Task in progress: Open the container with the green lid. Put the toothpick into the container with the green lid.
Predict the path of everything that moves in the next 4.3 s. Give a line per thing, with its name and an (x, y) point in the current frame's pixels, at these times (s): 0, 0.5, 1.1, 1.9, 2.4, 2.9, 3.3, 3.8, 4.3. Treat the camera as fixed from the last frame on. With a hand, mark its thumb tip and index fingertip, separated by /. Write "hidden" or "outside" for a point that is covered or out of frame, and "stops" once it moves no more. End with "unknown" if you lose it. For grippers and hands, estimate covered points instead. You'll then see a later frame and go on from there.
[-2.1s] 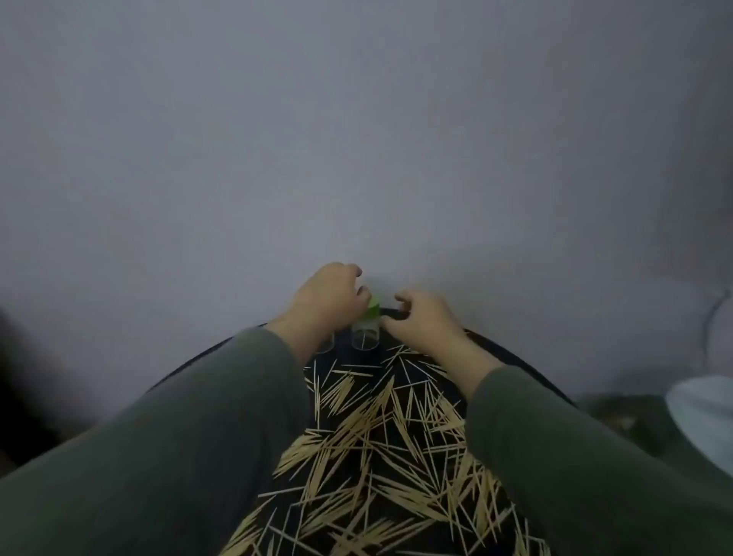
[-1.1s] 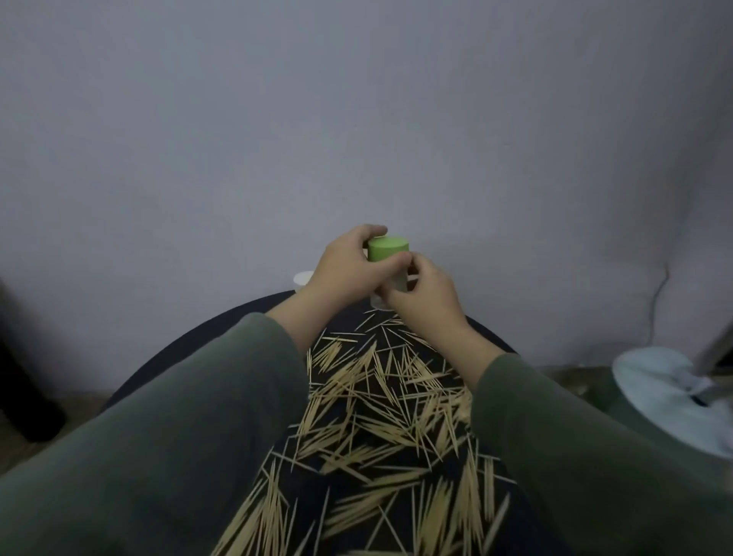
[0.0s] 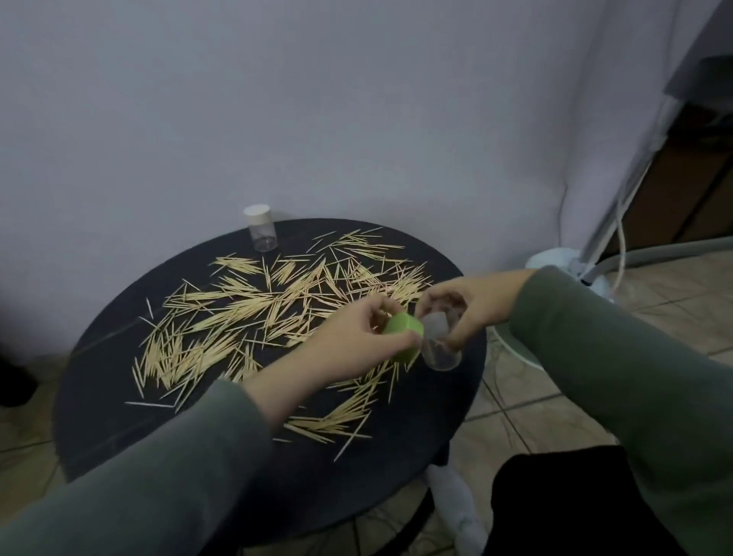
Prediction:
green lid: (404, 332) (416, 391) (414, 400) stops
left hand: (423, 339)/(412, 315) (450, 415)/(422, 377) (374, 432)/(367, 412) (383, 370)/(378, 357) (377, 336)/(369, 332) (387, 316)/(376, 309) (362, 249)/(345, 242) (345, 228)/(326, 231) (360, 248)/(362, 247)
right hand: (440, 357)/(412, 327) (474, 365)/(424, 334) (425, 337)/(416, 335) (429, 325)/(429, 314) (415, 292)/(420, 287) (413, 288)/(417, 298) (380, 235)/(376, 230) (364, 227)/(362, 222) (369, 245)/(369, 248)

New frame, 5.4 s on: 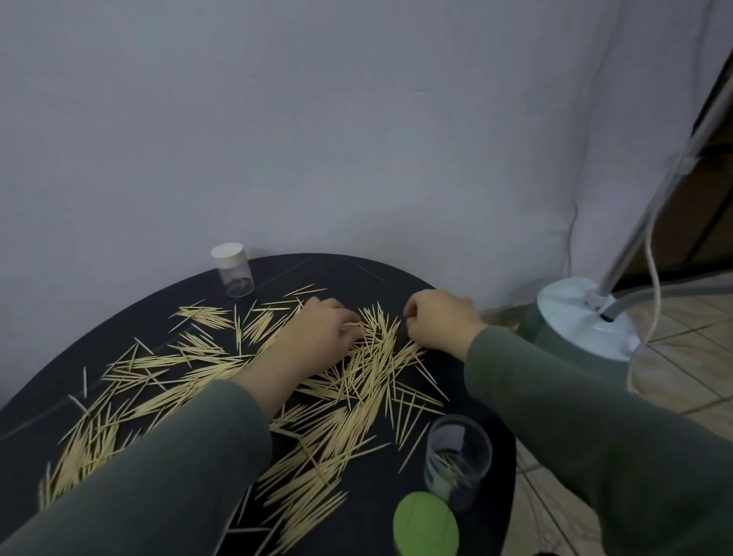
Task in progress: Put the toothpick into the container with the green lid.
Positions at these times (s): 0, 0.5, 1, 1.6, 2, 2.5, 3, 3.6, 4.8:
clear plastic container with label: (457, 461) (457, 461) (457, 461) (463, 465) (440, 443) stops
bunch of toothpicks: hidden hidden hidden hidden hidden hidden hidden (385, 361) (431, 348)
left hand: (367, 325)/(364, 310) (394, 388)/(392, 361) (419, 441)/(403, 423) (473, 545)/(467, 411) (448, 477)/(443, 404) (387, 429)/(357, 383) (357, 391)/(348, 373) (340, 376)/(336, 373) (360, 358)/(358, 349)
right hand: (406, 319)/(404, 316) (396, 375)/(412, 376) (410, 433)/(412, 413) (411, 393)/(399, 377) (391, 373)/(384, 366) (389, 379)/(374, 351) (378, 367)/(369, 356) (381, 350)/(380, 344) (420, 339)/(415, 341)

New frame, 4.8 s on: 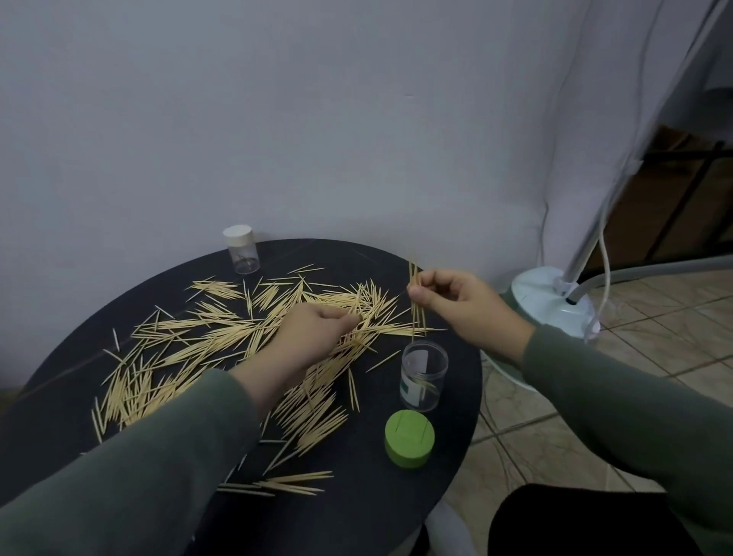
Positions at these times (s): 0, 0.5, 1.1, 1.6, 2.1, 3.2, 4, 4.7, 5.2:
bunch of toothpicks: (416, 298) (428, 309) (424, 340) hidden hidden hidden hidden hidden hidden
bunch of toothpicks: (361, 316) (410, 305) (418, 343) hidden hidden hidden hidden hidden hidden
bunch of toothpicks: hidden hidden hidden hidden hidden (381, 337) (406, 296) (430, 333) hidden
bunch of toothpicks: hidden hidden hidden hidden hidden hidden (365, 315) (413, 314) hidden
left hand: (359, 312)/(356, 308) (411, 317)/(420, 313) (423, 350)/(432, 340) (394, 319)/(402, 312) (371, 344)/(361, 319) (350, 338)/(347, 336) (363, 306)/(367, 310) (412, 323)/(424, 319) (402, 338)/(412, 325)
right hand: (407, 292)/(403, 293) (419, 315)/(416, 312) (426, 342)/(418, 332) (431, 312)/(425, 313) (401, 330)/(396, 303) (393, 326)/(390, 334) (412, 312)/(411, 308) (426, 343)/(424, 337) (434, 328)/(425, 324)

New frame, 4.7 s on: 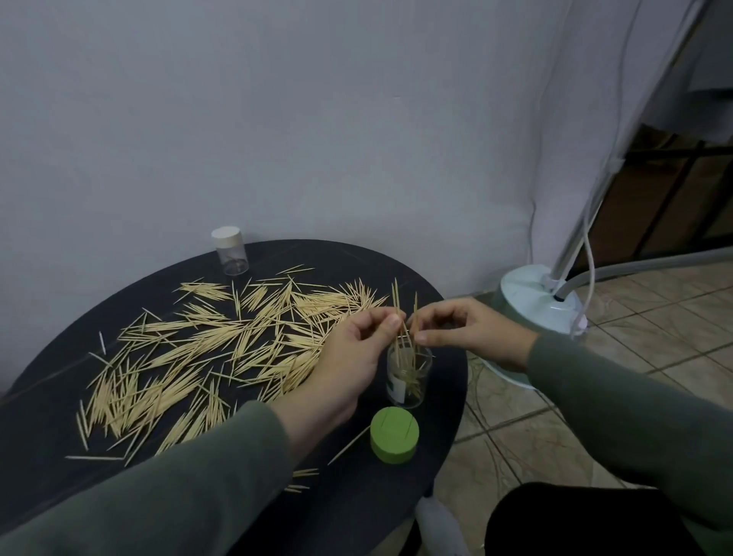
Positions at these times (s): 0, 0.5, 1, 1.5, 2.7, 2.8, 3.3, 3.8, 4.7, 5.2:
bunch of toothpicks: hidden hidden hidden hidden hidden hidden (348, 330) (366, 319) (371, 304) (368, 285)
bunch of toothpicks: hidden hidden hidden hidden hidden hidden hidden hidden (326, 334) (343, 318)
left hand: (396, 321)/(408, 316) (387, 336)/(396, 323) (366, 443)/(359, 424) (342, 392)/(330, 386) (323, 337)/(320, 337) (319, 335)/(318, 337) (310, 334)/(313, 336) (308, 334)/(308, 334) (324, 325)/(330, 333) (343, 314)/(350, 318)
right hand: (410, 340)/(408, 334) (418, 326)/(409, 322) (412, 359)/(409, 352) (399, 338)/(402, 335) (351, 325)/(338, 314) (350, 326)/(341, 320) (351, 322)/(341, 318) (364, 315)/(359, 308) (366, 302)/(365, 305) (367, 291)/(363, 295)

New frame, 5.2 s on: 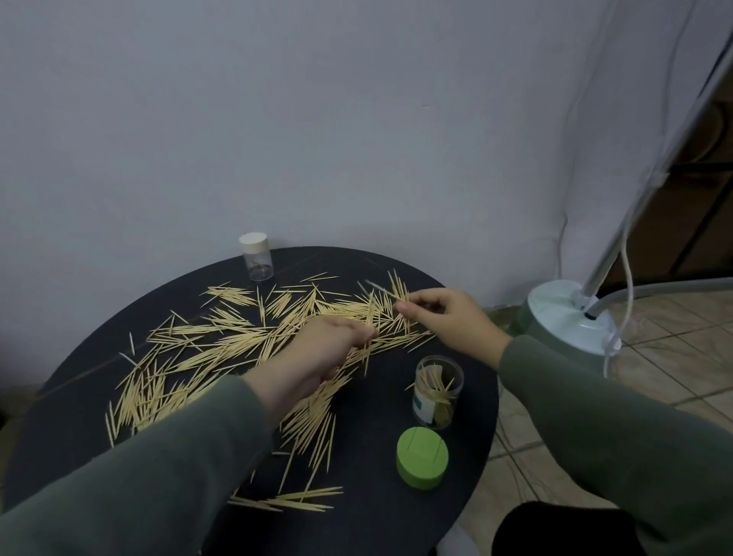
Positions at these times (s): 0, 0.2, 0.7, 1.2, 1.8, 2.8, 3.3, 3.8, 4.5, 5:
bunch of toothpicks: (396, 298) (406, 293) (401, 294) (442, 310) (441, 353) hidden hidden hidden hidden hidden
bunch of toothpicks: (370, 330) (388, 326) (388, 318) (416, 307) (427, 351) hidden hidden hidden hidden hidden
left hand: (370, 327)/(377, 331) (390, 322)/(396, 327) (389, 317)/(400, 322) (416, 315)/(426, 312) (430, 360)/(435, 344) (436, 352)/(439, 347) (433, 348)/(437, 336) (398, 327)/(407, 327) (377, 349)/(365, 328) (369, 341)/(360, 335)
right hand: (396, 304)/(391, 307) (404, 298)/(397, 299) (399, 301)/(394, 304) (437, 321)/(428, 329) (435, 362)/(429, 366) (439, 367)/(429, 357) (437, 401)/(423, 354) (443, 400)/(419, 343) (409, 341)/(407, 323) (398, 333)/(385, 309)

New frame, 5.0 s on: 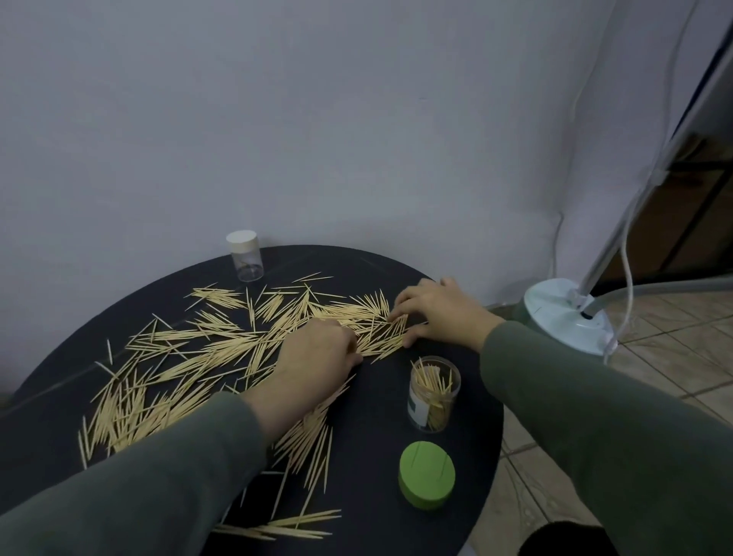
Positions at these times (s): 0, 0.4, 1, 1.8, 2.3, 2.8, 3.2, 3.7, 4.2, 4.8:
bunch of toothpicks: hidden hidden (377, 345) (380, 344) (389, 334) (396, 303) (427, 296) (451, 327) (435, 343) hidden
bunch of toothpicks: hidden hidden hidden hidden (354, 334) (350, 299) (373, 272) (424, 323) (422, 353) hidden
left hand: (366, 347)/(357, 340) (365, 348)/(349, 341) (357, 348)/(345, 344) (347, 347)/(344, 343) (352, 333)/(349, 337) (349, 303)/(348, 302) (374, 276)/(377, 267) (425, 335)/(432, 325) (428, 360)/(432, 345) (422, 362)/(427, 344)
right hand: (396, 337)/(382, 312) (402, 331)/(390, 314) (390, 336)/(379, 325) (388, 335)/(377, 328) (390, 332)/(387, 321) (395, 308)/(392, 303) (423, 283)/(413, 283) (452, 317)/(441, 313) (435, 350)/(421, 341) (437, 369)/(423, 336)

